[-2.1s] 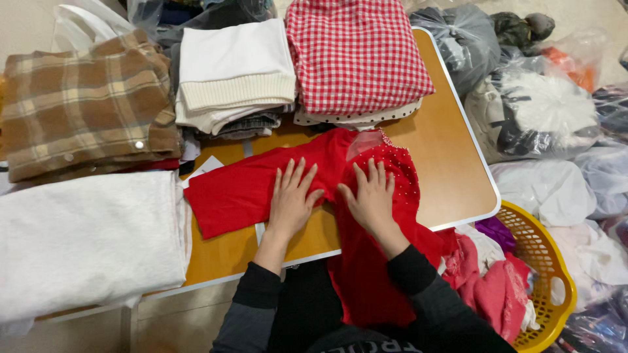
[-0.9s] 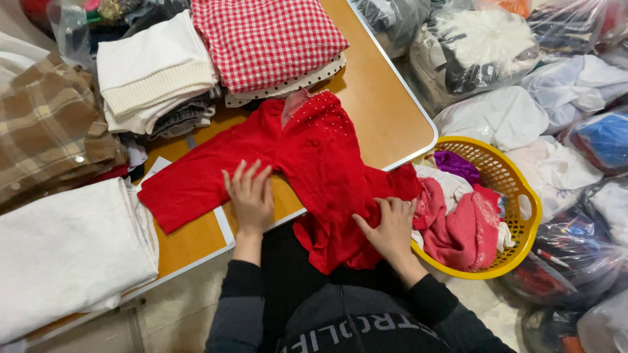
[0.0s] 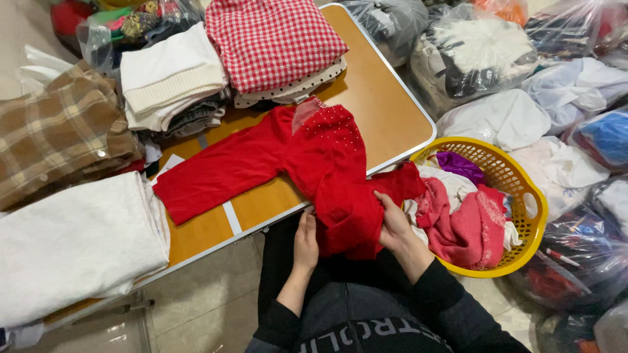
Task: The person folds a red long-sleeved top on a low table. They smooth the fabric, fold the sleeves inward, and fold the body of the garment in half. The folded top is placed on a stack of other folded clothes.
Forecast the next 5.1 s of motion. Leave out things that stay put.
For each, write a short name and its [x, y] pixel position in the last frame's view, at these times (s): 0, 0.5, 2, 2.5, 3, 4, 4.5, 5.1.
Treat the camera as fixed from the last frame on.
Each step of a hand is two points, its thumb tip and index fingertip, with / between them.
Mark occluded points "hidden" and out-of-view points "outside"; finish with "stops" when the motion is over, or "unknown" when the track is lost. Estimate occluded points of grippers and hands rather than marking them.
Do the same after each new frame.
red long-sleeved top with beaded neckline: [329, 176] [329, 182] [331, 172] [318, 170] [318, 165] [318, 159] [328, 165] [330, 168]
left hand: [309, 217]/[312, 205] [320, 221]/[319, 205] [271, 177]/[250, 158] [238, 160]/[231, 156] [224, 156]/[218, 157] [269, 169]/[251, 150] [266, 172]/[252, 154] [323, 166]/[312, 145]
right hand: [375, 192]/[354, 191] [373, 200]/[369, 199] [320, 168]/[323, 142] [307, 150]/[311, 134] [277, 115]/[278, 108] [272, 145]/[274, 127] [326, 148]/[334, 123] [322, 139]/[330, 115]

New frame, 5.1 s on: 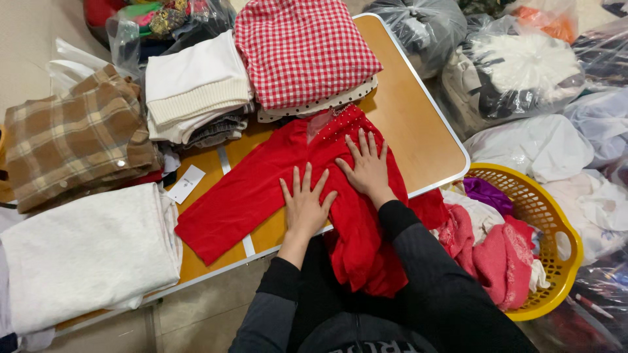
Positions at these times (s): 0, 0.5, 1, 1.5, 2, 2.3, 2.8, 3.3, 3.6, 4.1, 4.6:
red long-sleeved top with beaded neckline: [343, 194] [347, 198] [353, 201] [352, 208] [336, 237] [339, 238] [339, 216] [339, 222] [343, 225] [346, 222] [348, 216]
left hand: [336, 193]/[327, 169] [329, 191]/[317, 167] [352, 273]/[337, 246] [343, 263]/[338, 251] [336, 276]/[325, 267] [308, 254]/[303, 266] [309, 231]/[304, 233] [307, 230]/[304, 229] [308, 236]/[307, 231] [317, 243]/[311, 230] [323, 234]/[319, 225]
right hand: [338, 161]/[349, 136] [379, 213]/[405, 189] [377, 277]/[403, 234] [384, 257]/[396, 232] [387, 298]/[390, 280] [377, 202]/[389, 188] [338, 163]/[342, 138] [335, 195]/[342, 185] [327, 270]/[334, 254] [345, 255]/[346, 244] [345, 230]/[344, 230]

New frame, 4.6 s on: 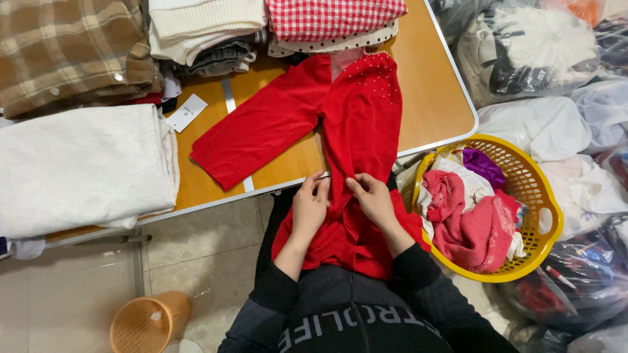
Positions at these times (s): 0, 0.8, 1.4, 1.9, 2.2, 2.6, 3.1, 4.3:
left hand: [328, 181]/[324, 173] [325, 169]/[319, 167] [340, 180]/[332, 168] [348, 187]/[338, 159] [339, 185]/[330, 167] [343, 183]/[340, 177] [337, 183]/[336, 180] [341, 184]/[339, 182]
right hand: [349, 181]/[348, 182] [365, 178]/[369, 170] [360, 185]/[362, 182] [347, 183]/[348, 180] [352, 184]/[349, 184] [351, 187]/[346, 185] [350, 187]/[349, 186] [360, 183]/[353, 184]

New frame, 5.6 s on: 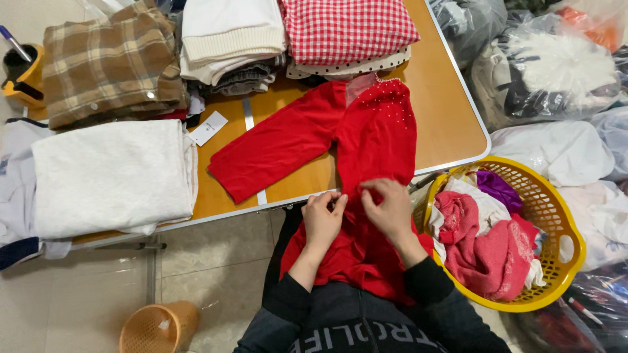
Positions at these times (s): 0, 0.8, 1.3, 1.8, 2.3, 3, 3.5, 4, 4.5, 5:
red long-sleeved top with beaded neckline: [368, 178] [359, 172] [356, 172] [354, 177] [362, 174] [380, 177] [367, 178] [364, 176] [375, 170] [372, 171]
left hand: [347, 196]/[341, 198] [292, 148]/[279, 124] [291, 149]/[277, 127] [239, 154]/[211, 151] [233, 129]/[226, 131] [378, 138]/[378, 117] [321, 145]/[324, 130] [327, 145]/[328, 122] [383, 138]/[379, 108] [384, 124]/[375, 103]
right hand: [366, 194]/[365, 187] [370, 157]/[394, 137] [331, 142]/[338, 115] [328, 145]/[339, 116] [329, 143]/[343, 117] [412, 116]/[407, 113] [391, 119]/[407, 108] [404, 117]/[406, 117] [411, 94]/[412, 87] [420, 87]/[421, 90]

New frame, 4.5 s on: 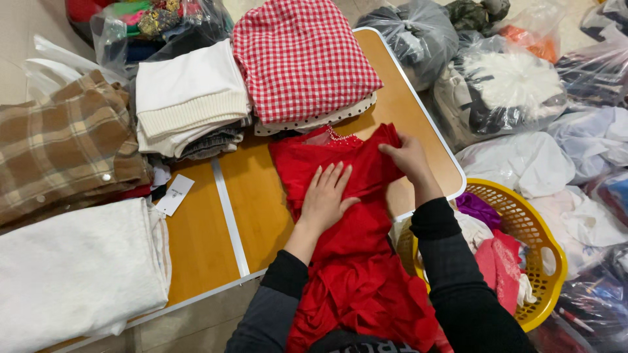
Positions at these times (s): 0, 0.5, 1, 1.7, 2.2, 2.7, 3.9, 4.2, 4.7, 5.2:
red long-sleeved top with beaded neckline: [353, 230] [351, 228] [352, 224] [346, 228] [343, 231] [334, 229] [330, 257] [322, 238] [321, 239] [333, 248]
left hand: [357, 199]/[349, 168] [357, 180]/[346, 157] [352, 160]/[350, 144] [333, 166]/[323, 155] [299, 172]/[285, 169] [279, 154]/[281, 140] [282, 179]/[274, 172] [269, 147]/[257, 141] [310, 215]/[299, 197] [340, 264]/[313, 236]
right hand: [380, 146]/[381, 136] [390, 134]/[391, 135] [362, 140]/[366, 136] [350, 160]/[365, 151] [353, 164]/[356, 152] [345, 137]/[345, 125] [342, 179]/[340, 163] [330, 149]/[339, 116] [326, 233]/[325, 210] [330, 175]/[329, 166]

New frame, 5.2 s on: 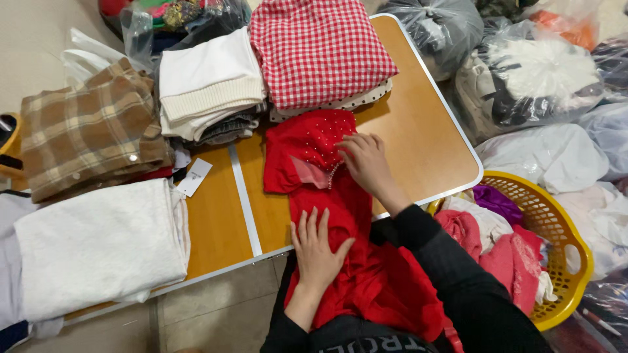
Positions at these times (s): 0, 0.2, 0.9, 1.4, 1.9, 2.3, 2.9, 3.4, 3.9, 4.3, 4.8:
red long-sleeved top with beaded neckline: [343, 226] [338, 228] [365, 227] [375, 222] [310, 177] [306, 180] [304, 176] [304, 177] [312, 175] [308, 177] [311, 169]
left hand: [350, 240]/[324, 213] [352, 267]/[335, 239] [364, 290]/[346, 255] [360, 301]/[360, 259] [270, 217]/[276, 173] [243, 238]/[199, 222] [175, 219]/[165, 198] [184, 188]/[188, 189] [219, 186]/[220, 189] [258, 214]/[248, 200] [253, 211]/[251, 209]
right hand: [342, 155]/[341, 147] [315, 144]/[310, 127] [373, 152]/[380, 131] [387, 151]/[396, 130] [381, 151]/[409, 139] [369, 165]/[382, 142] [399, 159]/[412, 137] [403, 158]/[414, 137] [409, 158]/[419, 137] [402, 143]/[410, 126] [361, 150]/[361, 149]

